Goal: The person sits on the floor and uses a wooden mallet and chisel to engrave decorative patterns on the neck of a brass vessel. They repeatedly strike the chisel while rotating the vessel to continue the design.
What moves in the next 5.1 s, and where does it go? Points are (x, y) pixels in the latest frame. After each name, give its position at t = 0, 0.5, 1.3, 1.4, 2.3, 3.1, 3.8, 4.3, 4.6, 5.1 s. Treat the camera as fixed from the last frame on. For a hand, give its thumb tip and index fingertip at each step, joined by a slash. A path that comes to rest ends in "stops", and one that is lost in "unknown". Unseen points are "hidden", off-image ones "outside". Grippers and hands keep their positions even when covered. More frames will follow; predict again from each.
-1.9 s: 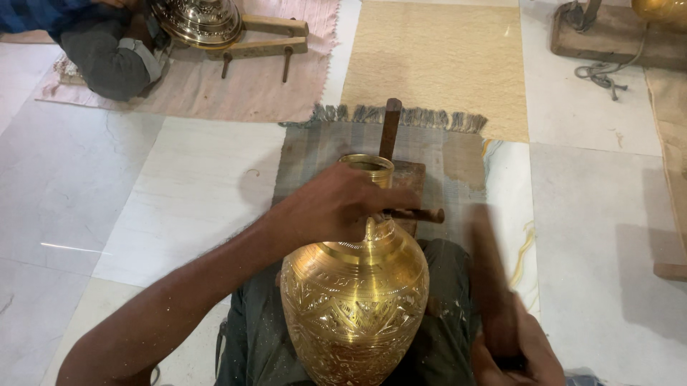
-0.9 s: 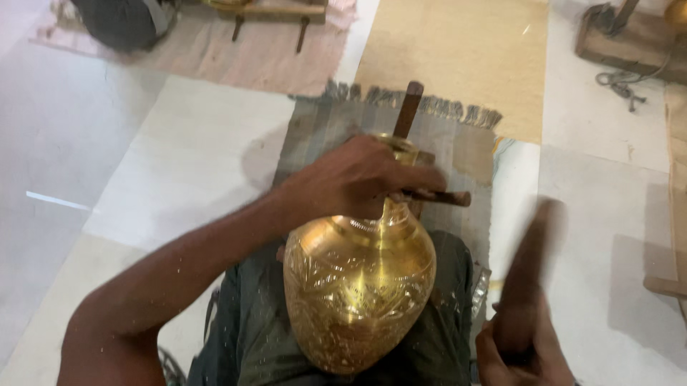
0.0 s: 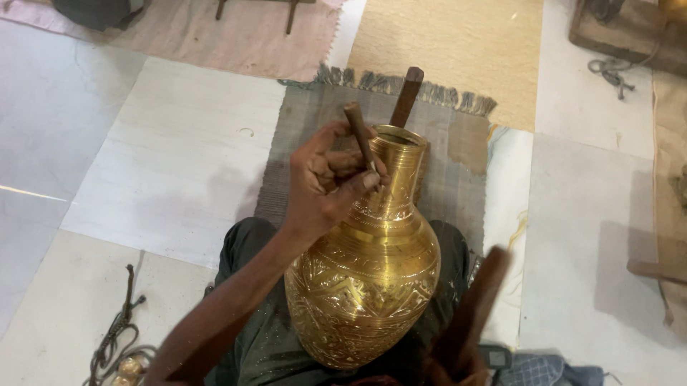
wooden mallet stick: (472, 311) (525, 251) (410, 156) (376, 93) (400, 135) (434, 90) (404, 99) (398, 122) (402, 112) (518, 139)
small metal chisel: (361, 137) (387, 168) (386, 175) (389, 167) (390, 172) (395, 169) (399, 168) (395, 172) (398, 169) (333, 130)
left hand: (378, 163)/(377, 131) (381, 181)/(386, 151) (381, 183)/(392, 155) (381, 180)/(392, 154) (379, 175)/(395, 157) (379, 180)/(393, 156) (371, 181)/(397, 151) (371, 178)/(391, 154) (383, 180)/(396, 154) (350, 150)/(344, 122)
right hand: (441, 336)/(455, 310) (478, 331)/(501, 310) (549, 244)/(543, 196) (541, 240)/(540, 187) (540, 241)/(541, 194) (513, 221)/(523, 172) (524, 229)/(528, 189) (538, 237)/(539, 200) (527, 238)/(527, 195) (493, 231)/(511, 213)

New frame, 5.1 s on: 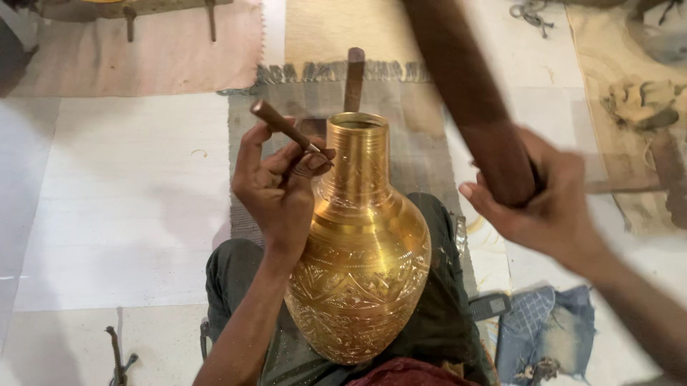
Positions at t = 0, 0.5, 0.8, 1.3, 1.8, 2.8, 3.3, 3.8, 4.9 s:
engraved brass vase: (356, 253) (358, 254) (352, 252) (339, 258) (351, 261) (351, 260) (363, 256) (363, 252) (365, 250)
wooden mallet stick: (470, 96) (493, 280) (428, 280) (417, 283) (439, 260) (434, 262) (443, 261) (426, 181) (358, 101)
small metal chisel: (290, 131) (291, 125) (301, 129) (278, 148) (266, 159) (257, 173) (370, 173) (369, 181) (363, 177)
left hand: (312, 147)/(299, 120) (301, 145)/(295, 116) (306, 151)/(308, 117) (290, 175)/(286, 133) (280, 185)/(273, 150) (272, 195)/(262, 163) (368, 192)/(370, 174) (345, 210)/(360, 171) (342, 218)/(355, 167)
right hand: (468, 190)/(481, 169) (438, 300)/(442, 300) (427, 298)/(431, 295) (414, 311)/(416, 303) (413, 319)/(415, 308) (419, 325)/(418, 303) (435, 308)/(441, 295) (454, 248)/(460, 230) (490, 205)/(484, 188)

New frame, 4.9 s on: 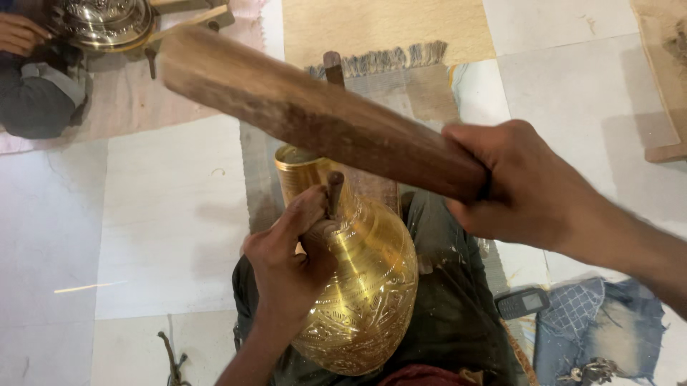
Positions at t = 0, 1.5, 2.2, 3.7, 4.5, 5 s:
wooden mallet stick: (324, 115) (378, 160) (370, 156) (469, 146) (366, 122) (314, 128)
small metal chisel: (334, 194) (349, 198) (347, 199) (287, 190) (322, 187) (327, 184)
left hand: (319, 235)/(320, 187) (309, 241)/(336, 189) (308, 239)/(335, 191) (302, 203)/(295, 181) (311, 204)/(315, 179) (312, 199)/(319, 176)
right hand: (480, 207)/(471, 188) (454, 222)/(459, 205) (452, 222)/(453, 203) (441, 235)/(450, 223) (452, 206)/(436, 169) (438, 213)/(418, 179)

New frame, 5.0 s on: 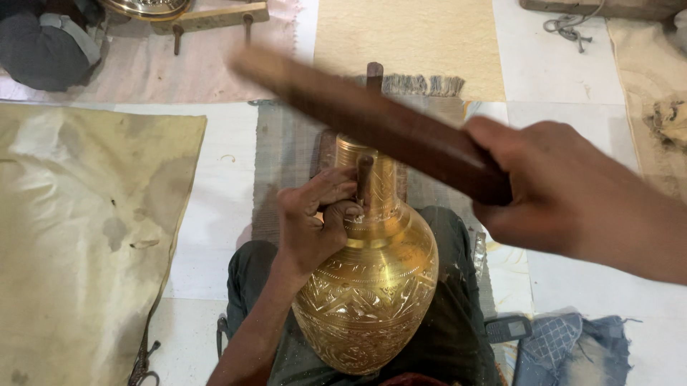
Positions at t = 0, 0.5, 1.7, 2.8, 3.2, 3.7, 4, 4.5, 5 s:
engraved brass vase: (364, 265) (368, 265) (371, 264) (375, 262) (378, 264) (381, 264) (385, 263) (394, 264) (399, 265)
wooden mallet stick: (374, 123) (393, 118) (467, 104) (423, 150) (409, 154) (421, 152) (464, 125) (479, 132) (430, 68)
small metal chisel: (364, 180) (367, 183) (389, 187) (388, 188) (385, 190) (390, 191) (358, 168) (370, 166) (377, 164)
left hand: (345, 193)/(360, 171) (346, 192)/(361, 174) (373, 211)/(383, 178) (352, 194)/(379, 176) (345, 199)/(378, 176) (366, 196)/(386, 182) (353, 183)/(359, 158) (353, 185)/(361, 156) (354, 190)/(366, 161)
right hand: (479, 218)/(464, 185) (471, 217)/(466, 182) (490, 227)/(493, 200) (509, 230)/(516, 203) (483, 216)/(486, 187) (497, 222)/(506, 189) (484, 222)/(498, 201) (507, 236)/(513, 190) (493, 181)/(486, 142)

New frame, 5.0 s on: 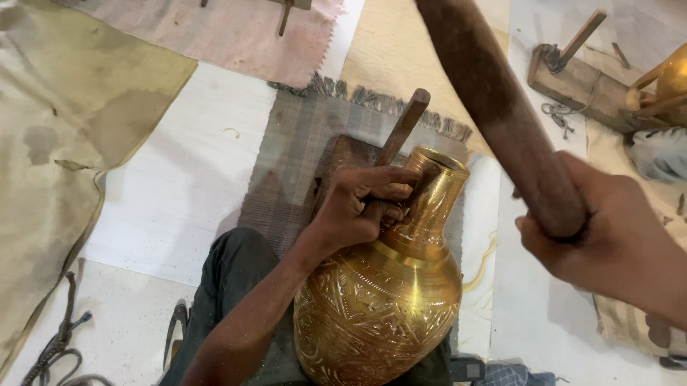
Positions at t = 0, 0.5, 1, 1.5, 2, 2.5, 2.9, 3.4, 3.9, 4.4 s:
wooden mallet stick: (502, 113) (462, 152) (560, 116) (477, 171) (478, 171) (479, 181) (478, 173) (471, 171) (555, 230) (453, 301)
small metal chisel: (420, 186) (421, 191) (434, 199) (434, 202) (433, 201) (425, 204) (425, 201) (419, 201) (260, 177) (196, 262)
left hand: (384, 204)/(413, 179) (385, 202)/(418, 181) (397, 206)/(430, 189) (393, 210)/(431, 187) (398, 211)/(427, 192) (398, 211)/(422, 193) (393, 207)/(421, 186) (383, 214)/(412, 182) (273, 199)/(269, 175) (222, 274)/(200, 260)
right hand: (532, 232)/(534, 195) (534, 247)/(537, 214) (549, 246)/(562, 217) (536, 255)/(544, 226) (538, 251)/(551, 229) (553, 256)/(556, 221) (559, 256)/(560, 226) (551, 249)/(561, 217) (484, 278)/(492, 277) (414, 344)/(419, 339)

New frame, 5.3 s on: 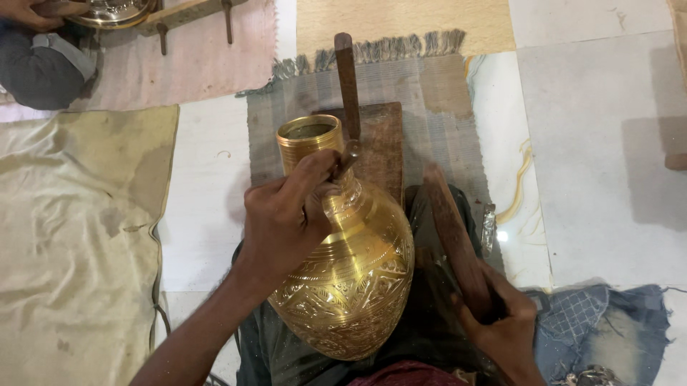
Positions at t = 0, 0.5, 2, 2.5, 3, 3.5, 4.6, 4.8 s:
wooden mallet stick: (457, 242) (459, 165) (384, 154) (369, 133) (374, 93) (364, 143) (367, 98) (382, 69)
small metal chisel: (345, 163) (342, 163) (331, 173) (333, 173) (336, 164) (328, 172) (327, 159) (323, 158)
left hand: (313, 198)/(327, 152) (310, 206)/(325, 153) (306, 204)/(318, 156) (303, 198)/(317, 156) (309, 199)/(319, 152) (305, 198)/(313, 151) (301, 186)/(307, 146) (302, 192)/(303, 147)
right hand: (459, 298)/(479, 261) (512, 247)/(521, 185) (480, 208)/(456, 145) (466, 202)/(450, 129) (458, 193)/(436, 110) (454, 188)/(427, 116) (459, 181)/(452, 111) (455, 178)/(448, 101)

